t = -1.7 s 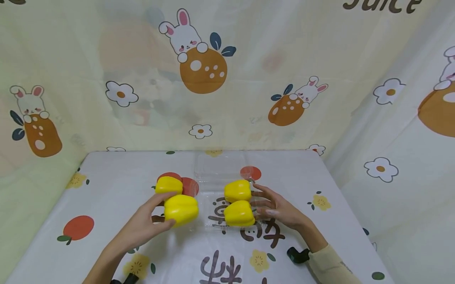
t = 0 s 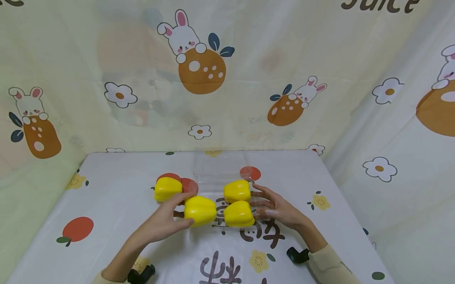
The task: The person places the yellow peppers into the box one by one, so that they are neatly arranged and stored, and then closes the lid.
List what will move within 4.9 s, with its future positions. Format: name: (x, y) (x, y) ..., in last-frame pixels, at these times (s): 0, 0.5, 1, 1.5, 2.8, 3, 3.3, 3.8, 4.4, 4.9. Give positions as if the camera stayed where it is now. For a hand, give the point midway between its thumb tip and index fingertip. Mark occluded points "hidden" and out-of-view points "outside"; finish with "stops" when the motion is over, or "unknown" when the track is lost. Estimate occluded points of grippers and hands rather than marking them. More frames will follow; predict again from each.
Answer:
yellow bell pepper: (200, 211) (204, 210) (206, 212) (207, 212) stops
left hand: (205, 204) (208, 203) (211, 205) (212, 205) (216, 210) (216, 210) (216, 210) (212, 203) (198, 193) (185, 184)

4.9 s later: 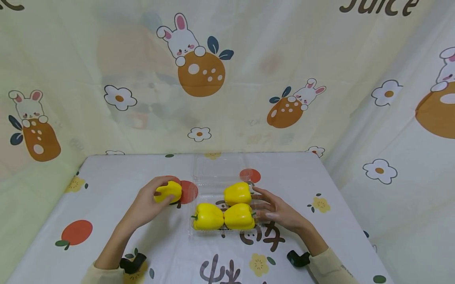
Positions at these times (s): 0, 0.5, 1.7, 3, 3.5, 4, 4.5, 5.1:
yellow bell pepper: (168, 192) (167, 192) (168, 192) (168, 192) (168, 192) (168, 191) (171, 188) (177, 185)
left hand: (185, 186) (176, 182) (173, 184) (174, 184) (174, 185) (173, 183) (176, 180) (181, 178)

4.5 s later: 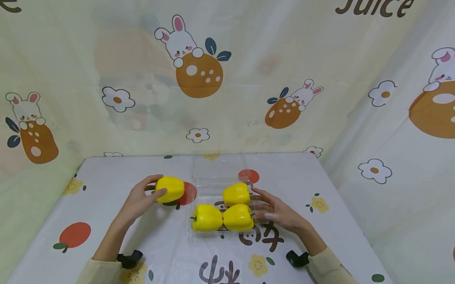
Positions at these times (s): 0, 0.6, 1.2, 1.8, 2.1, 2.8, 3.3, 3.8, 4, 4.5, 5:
yellow bell pepper: (170, 189) (175, 186) (183, 186) (194, 186) (199, 187) (204, 189) (206, 191) (207, 192) stops
left hand: (175, 181) (179, 179) (187, 178) (198, 179) (203, 181) (209, 183) (211, 184) (213, 185) (213, 186) stops

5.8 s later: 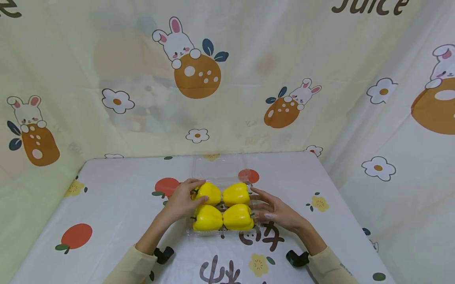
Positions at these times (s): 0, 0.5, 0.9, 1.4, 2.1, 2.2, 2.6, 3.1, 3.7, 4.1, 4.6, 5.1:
left hand: (215, 188) (216, 189) (216, 190) (216, 191) (215, 190) (213, 187) (199, 169) (198, 165) stops

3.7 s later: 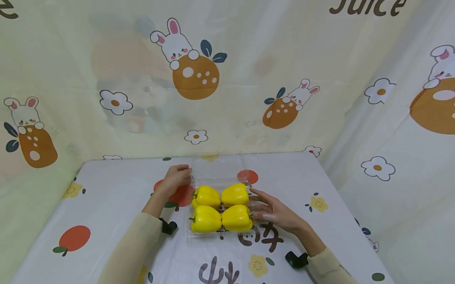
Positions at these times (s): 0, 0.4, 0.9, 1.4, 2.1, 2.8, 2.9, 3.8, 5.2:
clear plastic box with hinged lid: (220, 198) (219, 198) (220, 197) (219, 195) (220, 193) (219, 192) (219, 193) (221, 203) (221, 208)
left hand: (198, 167) (198, 168) (198, 167) (198, 166) (197, 163) (196, 165) (196, 166) (190, 184) (194, 228)
right hand: (257, 199) (256, 199) (255, 199) (256, 199) (256, 199) (256, 199) (256, 199) (256, 199) (265, 218)

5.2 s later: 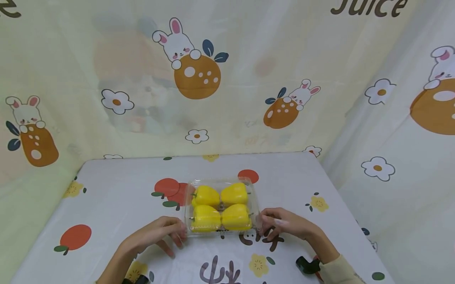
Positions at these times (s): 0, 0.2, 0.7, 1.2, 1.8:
right hand: (266, 218) (266, 225) (266, 230) stops

